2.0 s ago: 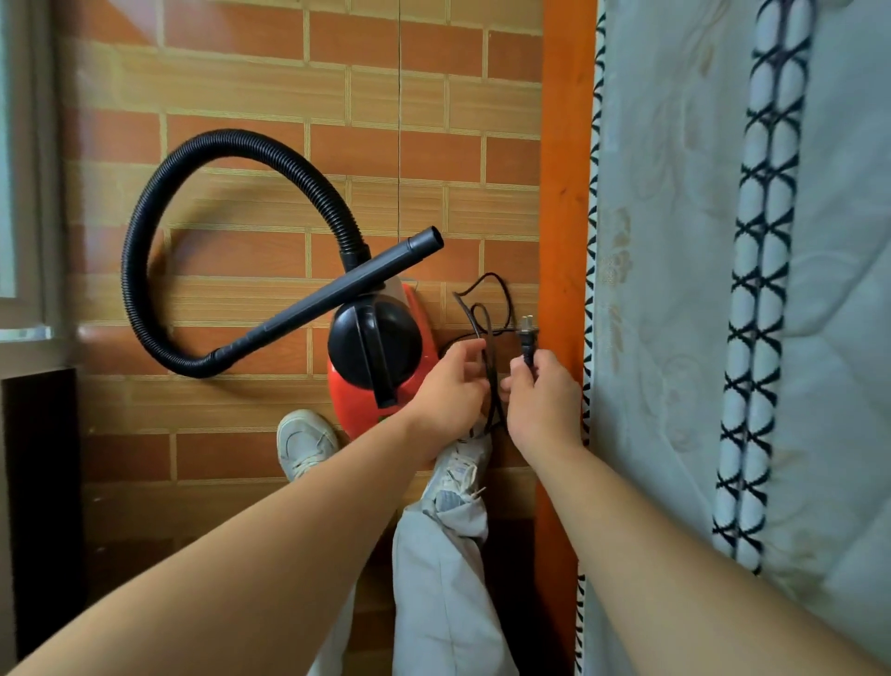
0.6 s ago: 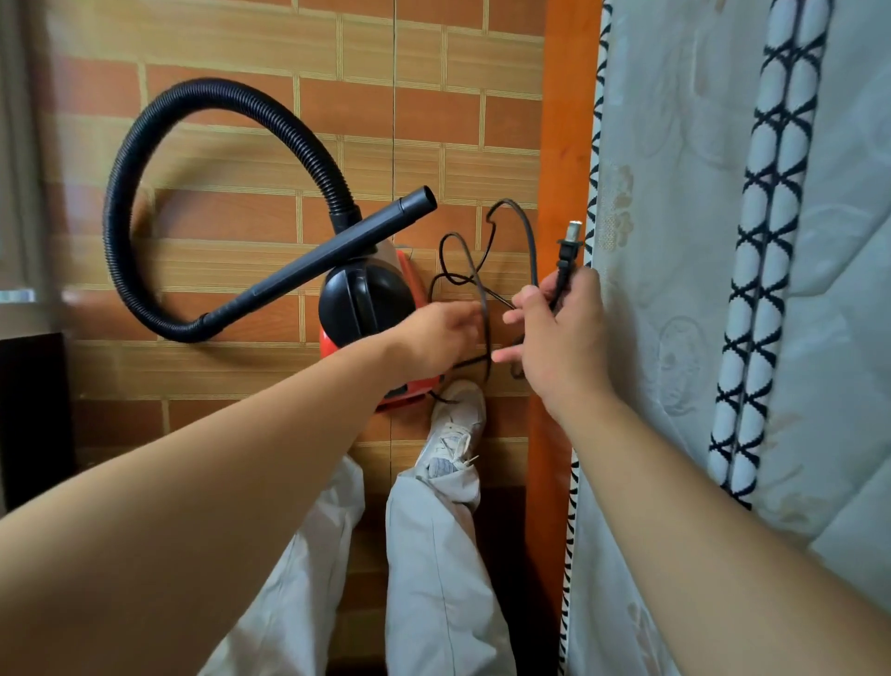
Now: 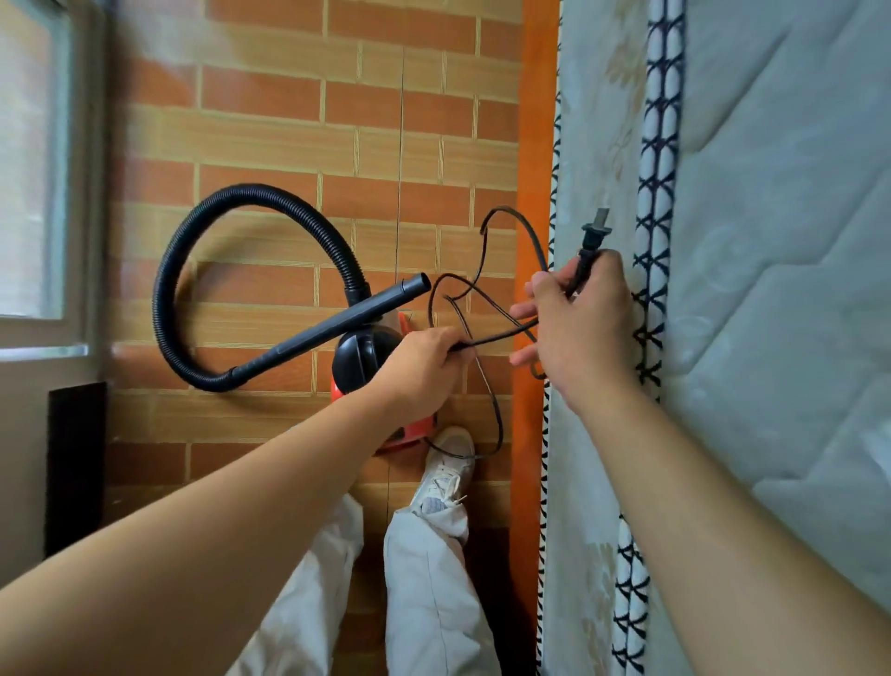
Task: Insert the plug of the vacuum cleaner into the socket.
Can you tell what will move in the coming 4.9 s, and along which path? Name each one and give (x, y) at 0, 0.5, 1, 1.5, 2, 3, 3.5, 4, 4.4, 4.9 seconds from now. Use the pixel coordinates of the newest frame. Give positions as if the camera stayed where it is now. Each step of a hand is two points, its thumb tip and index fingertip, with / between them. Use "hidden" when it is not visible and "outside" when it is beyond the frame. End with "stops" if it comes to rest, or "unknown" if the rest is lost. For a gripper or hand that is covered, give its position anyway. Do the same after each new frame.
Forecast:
left hand: (471, 347)/(469, 362) (641, 91)/(629, 134) unknown

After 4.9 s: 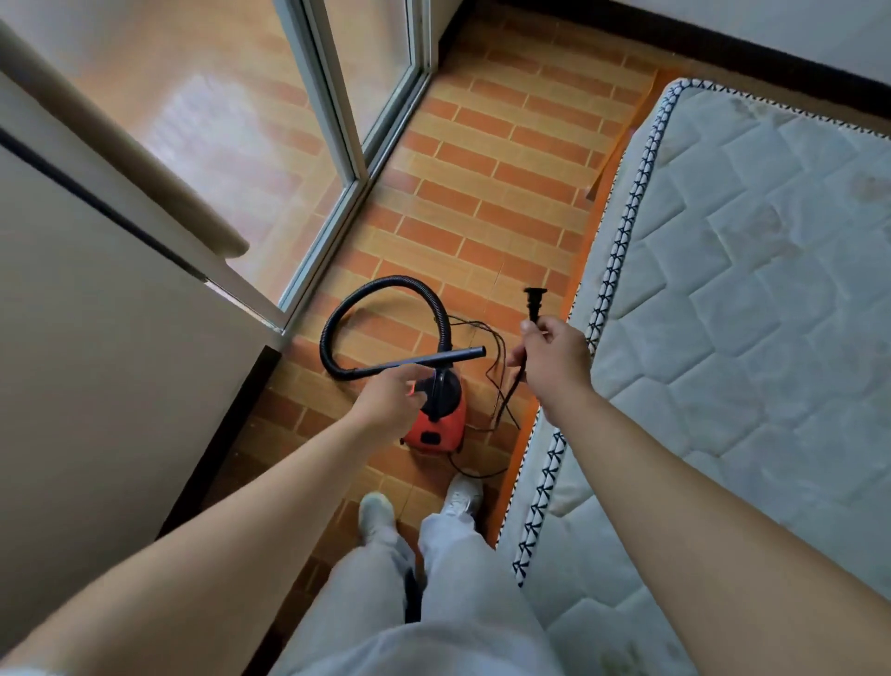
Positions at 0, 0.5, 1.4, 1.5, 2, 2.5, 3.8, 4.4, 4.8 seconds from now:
red and black vacuum cleaner body: (440, 411) (444, 402) (412, 387) (406, 386) (390, 403) (390, 403) hidden hidden hidden
black power cord with plug: (535, 300) (491, 345) (466, 341) (464, 339) (450, 224) outside hidden hidden outside
black vacuum wand with ribbed hose: (418, 362) (418, 362) (398, 345) (391, 342) (354, 339) (354, 339) hidden hidden hidden
left hand: (419, 390)/(433, 372) (439, 384)/(428, 379) (408, 383)/(401, 384) (404, 384)/(394, 385) (410, 285)/(419, 278) outside unknown
right hand: (523, 321)/(513, 335) (488, 356)/(483, 363) (466, 353)/(461, 358) (463, 353)/(458, 361) (452, 248)/(445, 256) outside unknown

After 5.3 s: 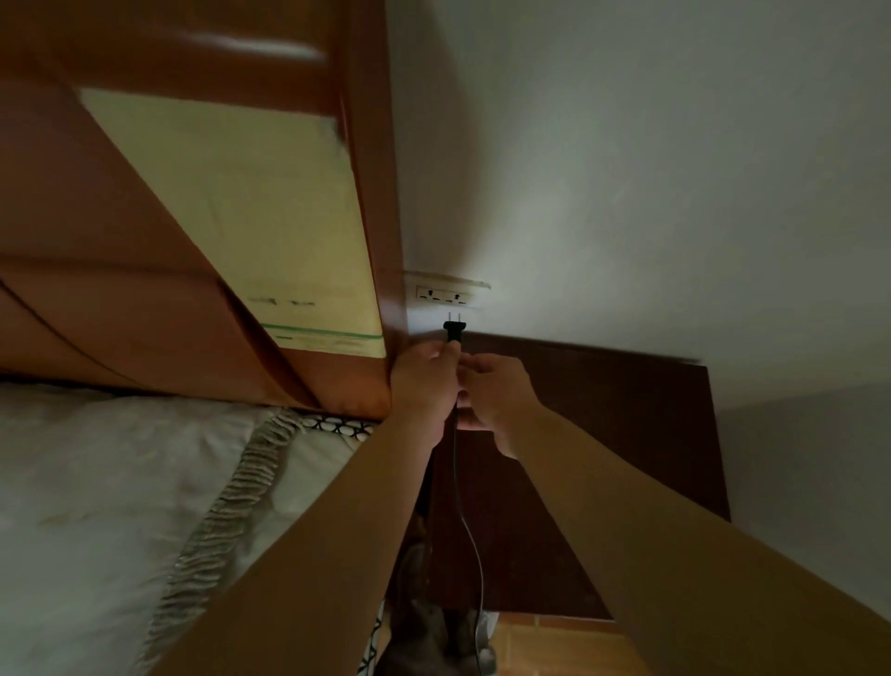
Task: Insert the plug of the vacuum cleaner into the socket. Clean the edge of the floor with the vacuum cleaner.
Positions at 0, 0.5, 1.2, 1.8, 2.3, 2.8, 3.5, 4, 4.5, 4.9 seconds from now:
black power cord with plug: (454, 330) (453, 315) (459, 313) (453, 314) (453, 313) (457, 312) (455, 306) outside stops
left hand: (455, 343)/(466, 350) (450, 330)/(465, 343) (454, 328)/(471, 341) (449, 330)/(466, 342) (449, 324)/(459, 329) (453, 322)/(468, 328) (452, 318)/(460, 324) (534, 478)/(484, 409) outside outside
right hand: (459, 370)/(447, 364) (457, 351)/(444, 345) (458, 350)/(441, 347) (455, 350)/(439, 347) (497, 329)/(491, 333) (593, 391)/(586, 394) (592, 381)/(583, 383) (699, 529)/(688, 530) outside outside

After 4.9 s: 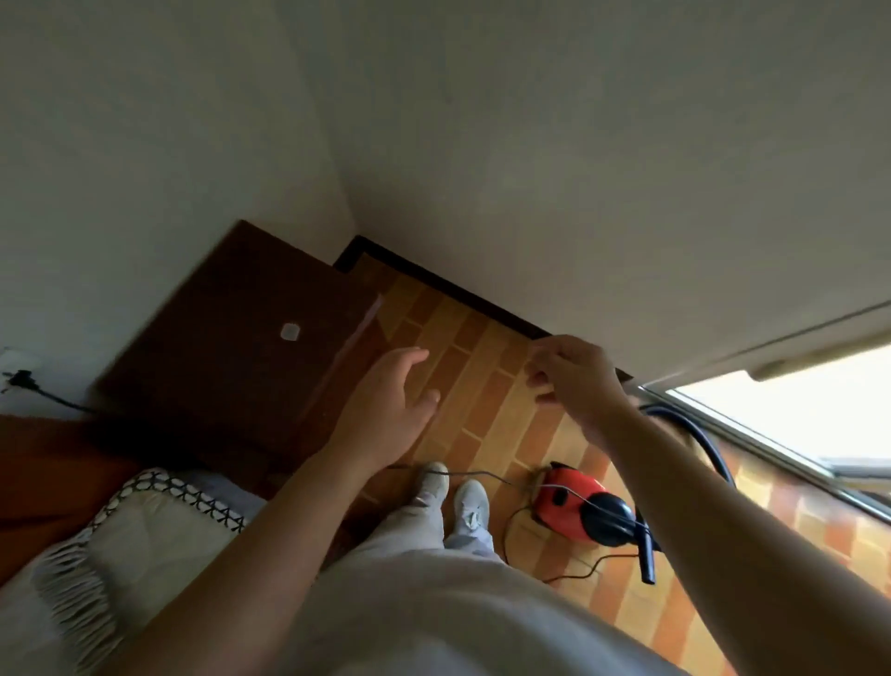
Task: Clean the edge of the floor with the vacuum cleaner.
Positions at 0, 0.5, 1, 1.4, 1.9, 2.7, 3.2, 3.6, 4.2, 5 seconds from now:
black power cord with plug: (22, 379) (22, 379) (22, 379) (22, 379) (22, 379) (649, 552) (624, 571) (560, 518) (536, 495) (529, 471)
left hand: (436, 387)/(427, 345) (585, 468)/(597, 432) (636, 497)/(650, 478) (643, 508)/(649, 502) (626, 523)/(635, 519) (634, 538)/(641, 541) (614, 555)/(619, 558) (547, 491)/(548, 495) (537, 481)/(547, 484) (524, 453)/(534, 453)
right hand: (539, 361)/(526, 358) (767, 546)/(753, 540) (778, 645)/(769, 642) (692, 588)/(690, 587) (646, 564)/(654, 569) (645, 557)/(665, 555) (636, 588)/(635, 593) (576, 550)/(570, 551) (543, 511)/(536, 509) (530, 503)/(524, 500)

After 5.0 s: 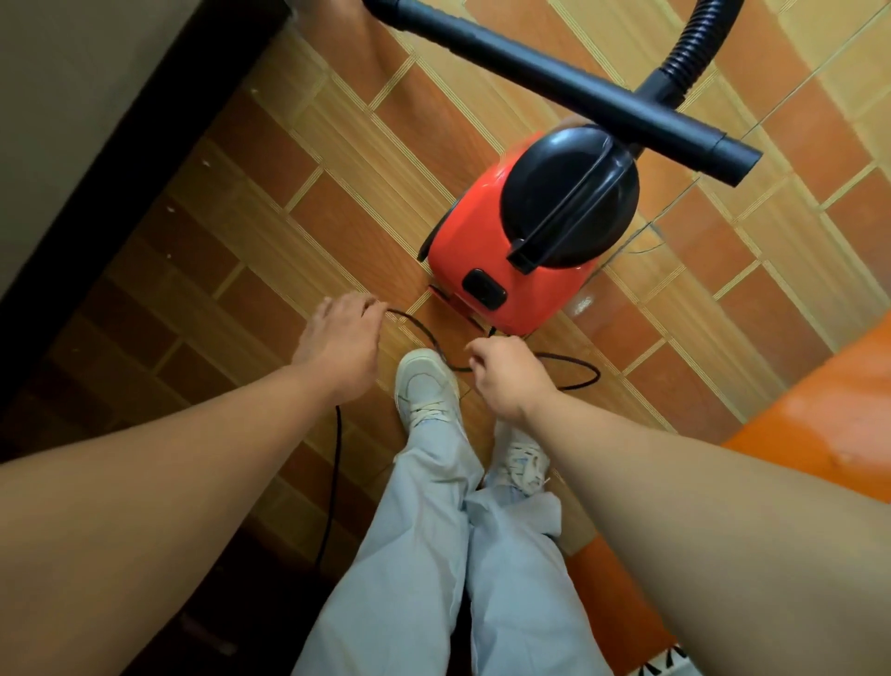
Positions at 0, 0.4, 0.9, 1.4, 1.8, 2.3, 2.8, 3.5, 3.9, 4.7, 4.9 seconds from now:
black power cord with plug: (418, 325) (376, 318) stops
black vacuum wand with ribbed hose: (571, 88) (571, 88) (571, 88) (542, 60) (551, 68) (574, 53) hidden hidden hidden hidden hidden
left hand: (370, 334)/(382, 299) (442, 317)/(449, 275) (583, 213)/(561, 151) (572, 230)/(575, 137) (570, 241)/(594, 149) (626, 228)/(586, 119) unknown
right hand: (477, 359)/(470, 359) (537, 324)/(540, 322) (709, 144)/(735, 117) (680, 157)/(672, 99) (700, 163)/(676, 117) (708, 140)/(695, 97) unknown

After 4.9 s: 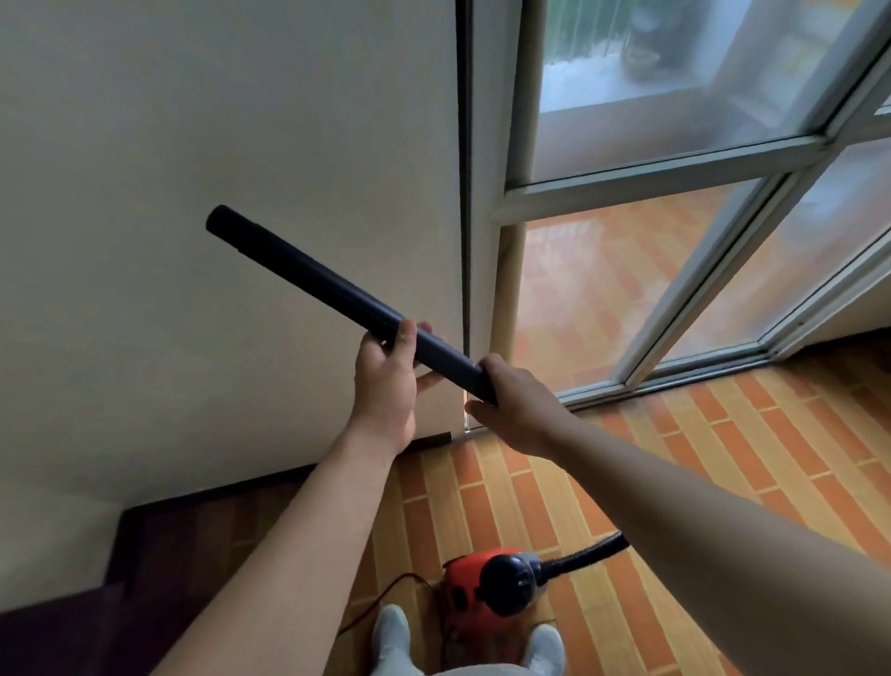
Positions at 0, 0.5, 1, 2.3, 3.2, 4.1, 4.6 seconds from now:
black vacuum wand with ribbed hose: (355, 304) (301, 420) (315, 474) (399, 529) (396, 538) stops
left hand: (409, 324)/(407, 318) (355, 429)/(359, 428) (360, 485)/(360, 480) (434, 537)/(429, 534) (431, 545)/(426, 543) stops
right hand: (468, 403)/(473, 380) (416, 480)/(428, 464) (411, 526)/(421, 518) (455, 597)/(453, 583) (471, 603)/(455, 579) (470, 621)/(462, 606) (471, 628)/(464, 612)

